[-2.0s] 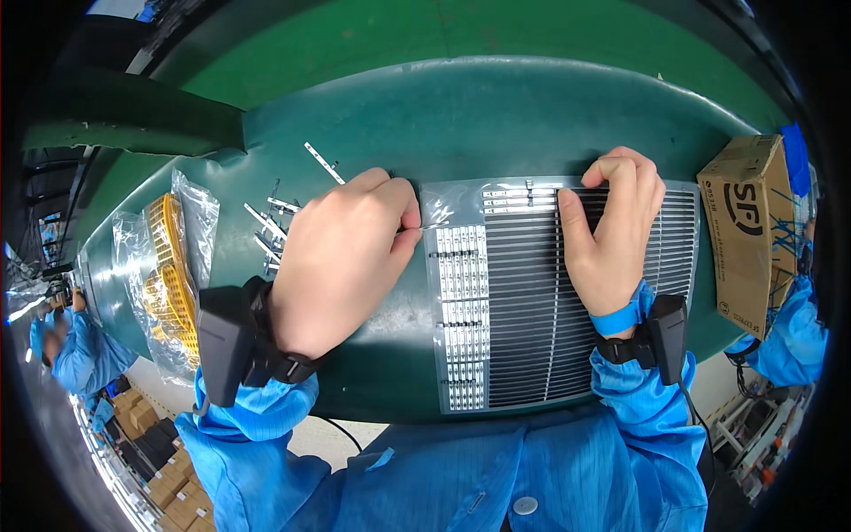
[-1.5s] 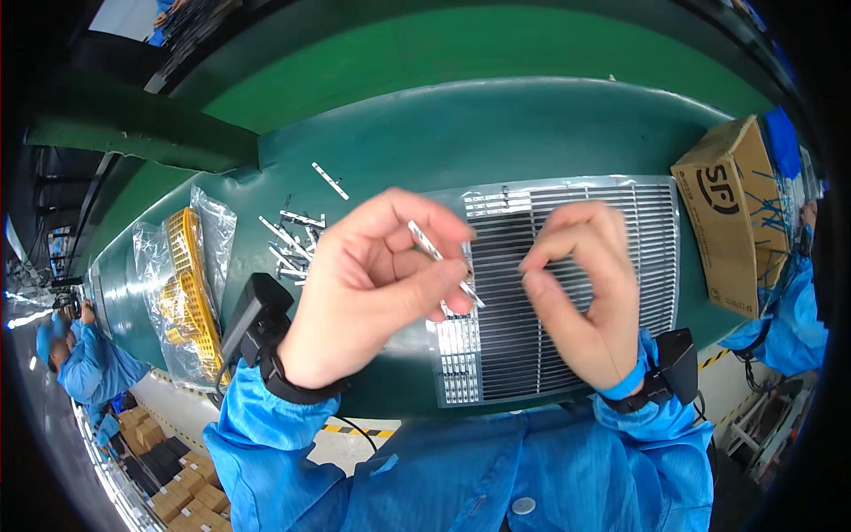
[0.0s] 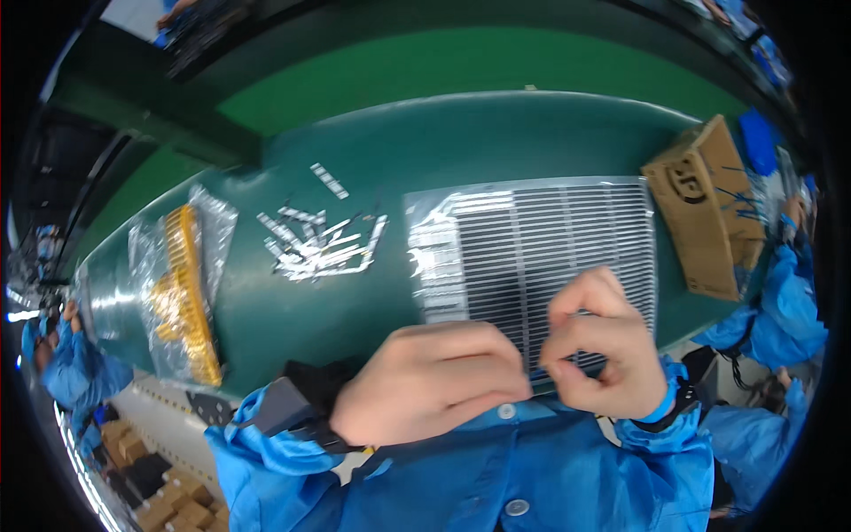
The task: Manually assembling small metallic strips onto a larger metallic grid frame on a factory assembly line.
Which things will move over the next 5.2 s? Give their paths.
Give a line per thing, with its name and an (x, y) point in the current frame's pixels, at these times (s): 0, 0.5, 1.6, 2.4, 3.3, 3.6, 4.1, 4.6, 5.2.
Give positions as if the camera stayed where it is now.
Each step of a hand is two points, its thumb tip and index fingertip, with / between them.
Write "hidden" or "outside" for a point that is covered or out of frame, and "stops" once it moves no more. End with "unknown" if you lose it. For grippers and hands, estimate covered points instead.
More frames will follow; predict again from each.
thin white metallic strip: hidden hidden (491, 289) (495, 229) (486, 232) stops
left hand: (507, 401)/(519, 391) (446, 314)/(446, 305) (465, 305)/(481, 261) (414, 243)/(435, 226) (425, 257)/(446, 234) (425, 256)/(447, 235) (427, 255)/(448, 237) (426, 257)/(448, 239) (438, 265)/(446, 235)
right hand: (557, 371)/(552, 362) (741, 194)/(744, 195) (541, 286)/(549, 270) (533, 232)/(535, 228) (521, 236)/(537, 242) stops

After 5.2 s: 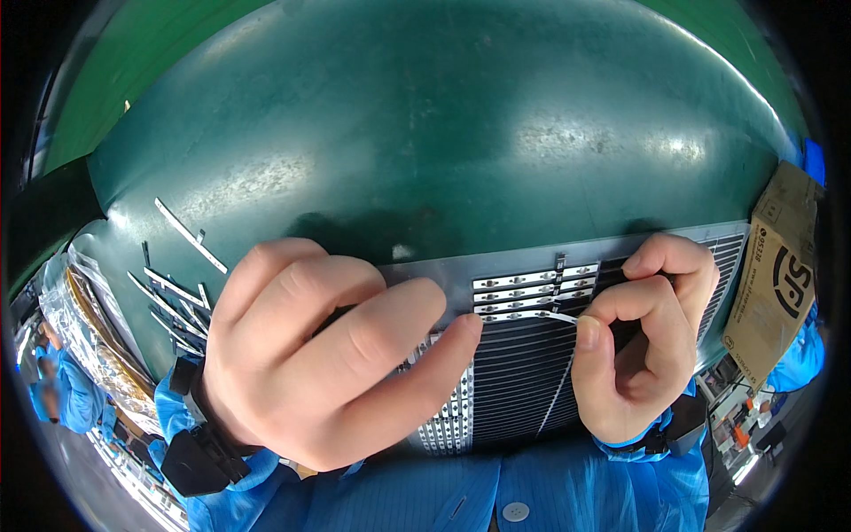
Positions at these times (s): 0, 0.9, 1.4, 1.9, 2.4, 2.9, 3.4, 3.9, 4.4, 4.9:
thin white metallic strip: (532, 314) (532, 313) (530, 309) (523, 303) (522, 299) (538, 345) stops
left hand: (436, 382)/(453, 321) (441, 398)/(446, 323) (441, 363)/(486, 319) (428, 359)/(481, 309) (427, 361)/(504, 311) (178, 279)/(161, 272) (291, 224)/(287, 224) (480, 445)/(465, 431) (529, 404)/(516, 401) (526, 431)/(524, 442)
right hand: (582, 325)/(601, 322) (577, 319)/(595, 313) (567, 307)/(590, 304) (569, 293)/(596, 294) (571, 258)/(624, 238) (609, 238)/(656, 221) (575, 240)/(626, 217) (585, 300)/(606, 275) (531, 338)/(528, 333) (537, 368)/(541, 362)

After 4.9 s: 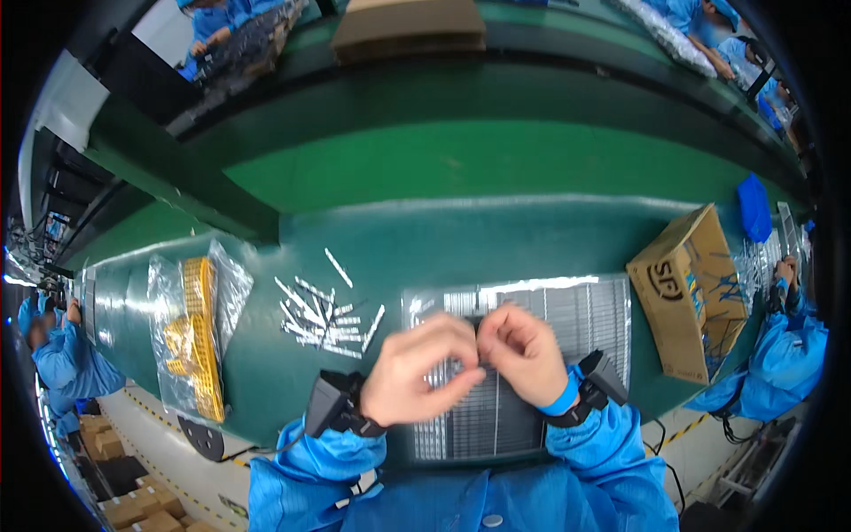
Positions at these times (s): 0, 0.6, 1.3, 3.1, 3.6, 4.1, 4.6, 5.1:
thin white metallic strip: hidden (477, 344) (473, 346) (477, 274) (449, 267) (505, 276) (518, 264) (569, 296)
left hand: (473, 370)/(467, 358) (463, 351)/(461, 345) (466, 363)/(470, 341) (482, 281)/(475, 251) (454, 275)/(442, 237) (506, 290)/(491, 255) (522, 265)/(516, 241) (572, 309)/(563, 288)
right hand: (478, 343)/(479, 339) (487, 340)/(485, 336) (484, 347)/(480, 342) (430, 462)/(442, 441) (402, 475)/(418, 479) (450, 468)/(442, 455) (458, 446)/(472, 435) (475, 459)/(452, 467)

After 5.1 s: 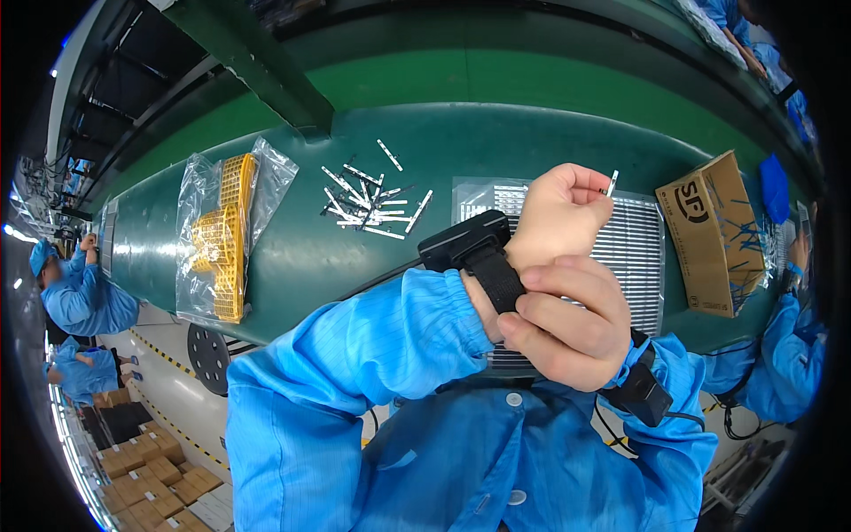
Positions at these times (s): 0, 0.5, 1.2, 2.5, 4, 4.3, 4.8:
thin white metallic strip: (609, 190) hidden hidden (606, 118) hidden (624, 147) (741, 199)
left hand: (612, 199)/(603, 185) (592, 230)/(586, 205) (600, 224)/(595, 193) (598, 138)/(595, 118) (563, 220)/(582, 137) (601, 330)/(623, 332) (643, 384)/(638, 341)
right hand: (524, 335)/(507, 326) (593, 289)/(602, 270) (518, 317)/(518, 280) (511, 258)/(541, 237) (615, 217)/(625, 212) (653, 166)/(637, 170) (771, 229)/(760, 218)

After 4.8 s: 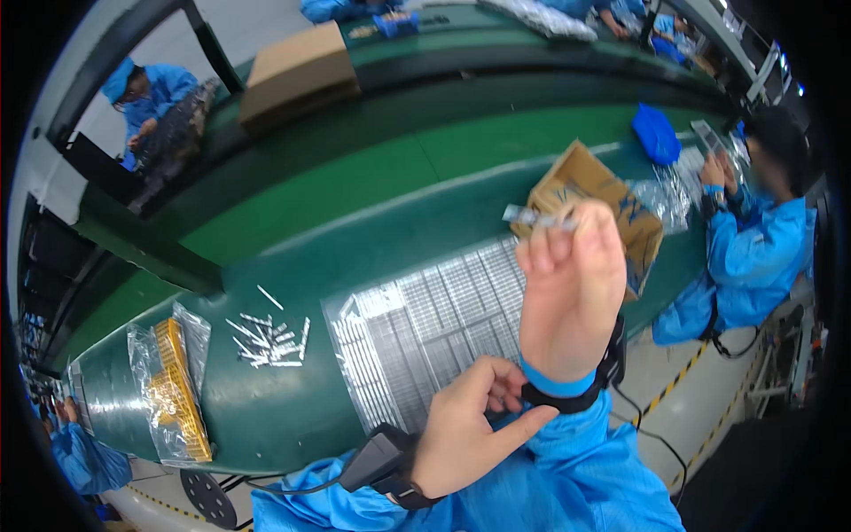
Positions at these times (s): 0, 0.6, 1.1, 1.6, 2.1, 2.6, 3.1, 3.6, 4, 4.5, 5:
thin white metallic strip: (540, 219) (438, 222) (407, 227) (411, 191) (393, 214) (381, 238) (398, 217) (369, 224) (387, 227) (381, 225) (399, 279)
left hand: (544, 411)/(516, 380) (502, 379)/(488, 385) (517, 340)/(501, 350) (506, 363)/(498, 361) (506, 372)/(486, 349) (483, 363)/(481, 349) (467, 348)/(466, 329) (464, 372)/(449, 354) (461, 363)/(445, 353) (401, 334)/(396, 332) (309, 249)/(330, 264)
right hand: (594, 225)/(577, 221) (469, 222)/(478, 220) (422, 216)/(430, 217) (450, 183)/(438, 194) (434, 199)/(427, 207) (400, 223)/(403, 229) (408, 206)/(410, 211) (415, 204)/(409, 211) (402, 215)/(409, 214) (417, 210)/(407, 221) (438, 259)/(428, 267)

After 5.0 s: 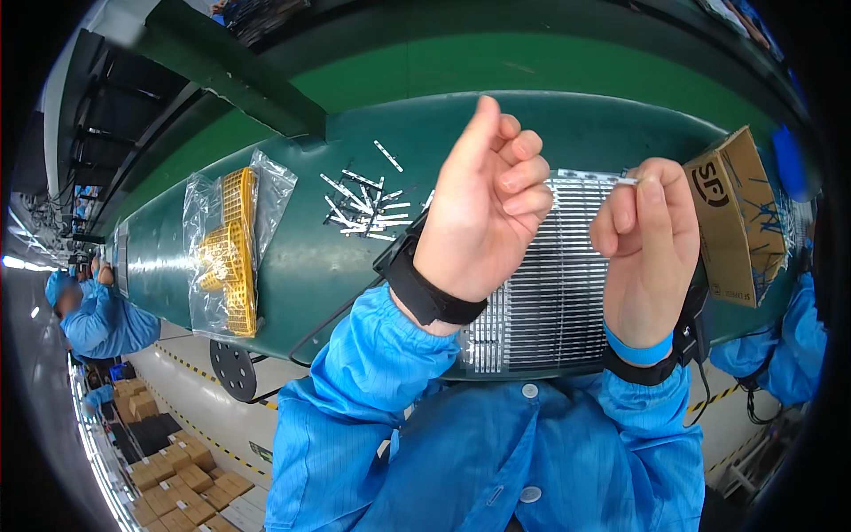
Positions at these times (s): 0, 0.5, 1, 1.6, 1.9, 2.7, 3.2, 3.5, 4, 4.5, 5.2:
thin white metallic strip: (598, 177) (585, 208) (548, 241) (541, 237) (541, 235) (539, 235) (540, 234) (538, 234) (536, 238) (533, 237) (526, 227)
left hand: (487, 101)/(514, 128) (482, 270)/(496, 228) (483, 256)/(493, 231) (473, 243)/(498, 235) (479, 242)/(500, 236) (476, 246)/(499, 237) (474, 247)/(497, 236) (470, 249)/(497, 236) (469, 249)/(496, 237) (489, 258)/(505, 238) (468, 248)/(495, 228)
right hand: (656, 173)/(637, 177) (616, 202)/(614, 204) (568, 243)/(576, 237) (564, 247)/(574, 245) (565, 233)/(580, 247) (560, 242)/(574, 251) (558, 244)/(569, 245) (558, 243)/(567, 242) (559, 248)/(570, 240) (560, 247)/(569, 233) (562, 230)/(579, 206)

